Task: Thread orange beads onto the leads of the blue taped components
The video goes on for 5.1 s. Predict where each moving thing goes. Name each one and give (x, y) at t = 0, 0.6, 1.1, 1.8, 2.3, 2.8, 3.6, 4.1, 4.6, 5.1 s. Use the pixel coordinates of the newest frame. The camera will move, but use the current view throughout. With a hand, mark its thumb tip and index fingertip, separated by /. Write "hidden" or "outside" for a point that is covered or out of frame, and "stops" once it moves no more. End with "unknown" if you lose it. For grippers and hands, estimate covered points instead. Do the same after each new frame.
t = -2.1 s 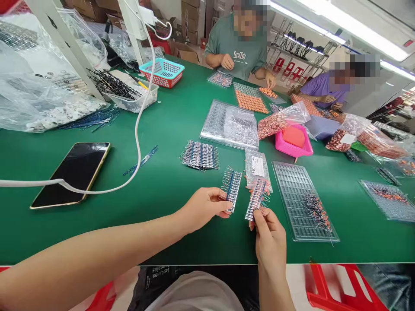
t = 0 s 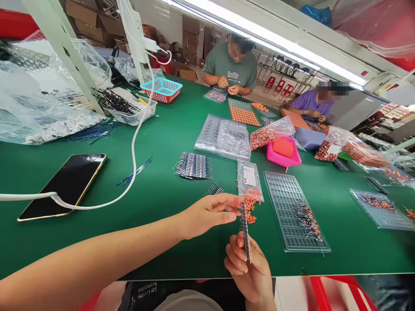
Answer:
blue taped component strip: (244, 231) (237, 235) (231, 237) (228, 237) stops
left hand: (241, 218)/(247, 203) (238, 223)/(230, 219) (237, 227)/(230, 222) (238, 227)/(234, 224) (237, 224)/(233, 225) (236, 224)/(232, 224) (237, 225)/(233, 223) (237, 224)/(232, 223) (236, 224)/(233, 223) (236, 224)/(234, 226)
right hand: (247, 242)/(241, 249) (235, 248)/(226, 252) (245, 240)/(241, 233) (266, 227)/(261, 221) (264, 220)/(254, 206) (259, 214)/(247, 199) (264, 233)/(250, 220) (265, 235)/(251, 225) (250, 232)/(245, 223) (247, 226)/(244, 227)

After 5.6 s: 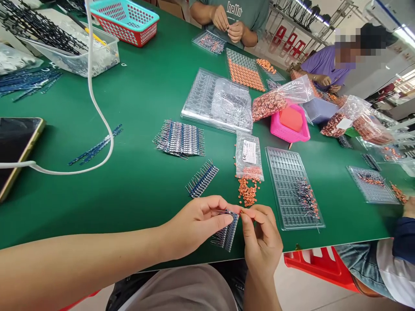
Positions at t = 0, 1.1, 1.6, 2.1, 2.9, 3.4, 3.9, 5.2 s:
blue taped component strip: (226, 232) (227, 232) (226, 231) (227, 232) (226, 229) (222, 231) (224, 235) (222, 241)
small orange bead: (241, 210) (241, 212) (241, 212) (242, 212) (240, 212) (239, 214) (240, 217) (240, 219)
right hand: (245, 216)/(242, 212) (243, 220)/(242, 213) (244, 219)/(241, 216) (245, 217)/(243, 217) (243, 220)/(240, 214) (242, 220)/(238, 217) (243, 220)/(239, 219) (242, 222)/(241, 221)

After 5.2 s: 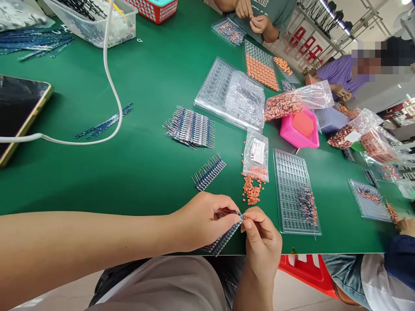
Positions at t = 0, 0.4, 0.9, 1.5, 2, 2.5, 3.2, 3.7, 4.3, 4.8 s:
small orange bead: (243, 217) (243, 218) (242, 220) (243, 223) (242, 226) (242, 227) (241, 226) (241, 215) (241, 217) (244, 217)
left hand: (237, 219)/(239, 224) (239, 216)/(237, 227) (238, 217)/(234, 230) (238, 221)/(233, 234) (238, 222)/(232, 237) (237, 222)/(232, 238) (236, 221)/(231, 237) (239, 214)/(236, 222) (238, 221)/(241, 225) (242, 222)/(239, 225)
right hand: (245, 220)/(245, 219) (244, 221)/(244, 219) (243, 223)/(241, 221) (242, 225)/(241, 226) (242, 227)/(242, 226) (242, 229)/(243, 227) (240, 227)/(243, 224) (242, 220)/(241, 214) (242, 219)/(241, 218) (247, 219)/(243, 220)

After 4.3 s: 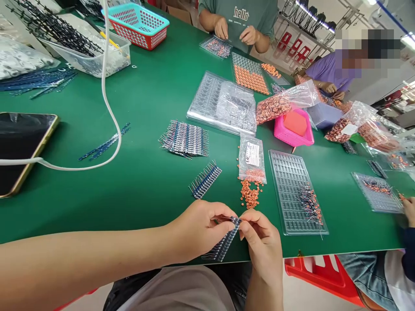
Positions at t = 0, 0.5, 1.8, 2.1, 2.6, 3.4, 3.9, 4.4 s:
blue taped component strip: (224, 242) (226, 239) (222, 232) (222, 231) (221, 230) (221, 222) (230, 233) (232, 231)
small orange bead: (240, 221) (243, 221) (332, 231) (323, 222) hidden hidden hidden hidden
left hand: (235, 225)/(240, 229) (239, 227)/(237, 230) (238, 218)/(231, 222) (237, 216)/(230, 220) (236, 213)/(230, 214) (234, 207)/(228, 209) (240, 218)/(232, 221) (239, 215)/(230, 219)
right hand: (241, 223)/(240, 223) (245, 223)/(242, 225) (335, 234)/(328, 230) (326, 225)/(323, 222) (263, 221)/(258, 215) (246, 211)/(244, 213) (246, 221)/(244, 219) (245, 220)/(245, 220)

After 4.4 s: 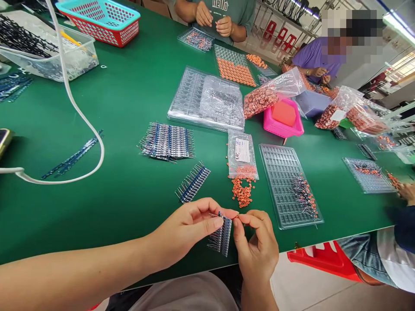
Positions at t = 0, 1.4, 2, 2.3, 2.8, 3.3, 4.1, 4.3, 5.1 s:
left hand: (227, 218)/(220, 223) (227, 223)/(221, 225) (227, 224)/(223, 227) (228, 221)/(222, 223) (229, 223)/(223, 223) (227, 224)/(227, 225) (230, 222)/(226, 225) (231, 225)/(229, 228) (232, 226)/(229, 229)

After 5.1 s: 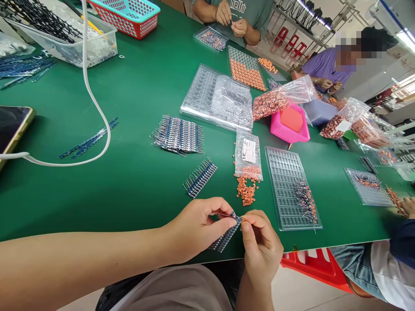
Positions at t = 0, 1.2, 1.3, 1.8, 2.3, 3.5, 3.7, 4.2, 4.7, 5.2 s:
blue taped component strip: (226, 236) (219, 246) (219, 245) (219, 244) (219, 244) (220, 246) stops
small orange bead: (243, 219) (241, 223) (241, 222) (241, 220) (240, 220) (242, 224) (242, 223) (242, 224) (240, 226) (240, 230)
left hand: (237, 222)/(234, 224) (237, 219)/(232, 225) (237, 220)/(231, 225) (236, 220)/(231, 226) (236, 220)/(230, 225) (238, 222)/(230, 228) (239, 222)/(232, 228) (240, 223)/(232, 229) (238, 224)/(231, 233) (238, 227)/(231, 238)
right hand: (244, 223)/(241, 222) (243, 223)/(240, 224) (242, 223)/(240, 224) (243, 223)/(240, 226) (241, 223)/(240, 228) (244, 226)/(239, 227) (244, 226)/(238, 227) (243, 226)/(238, 226) (242, 228)/(237, 230) (240, 232)/(238, 230)

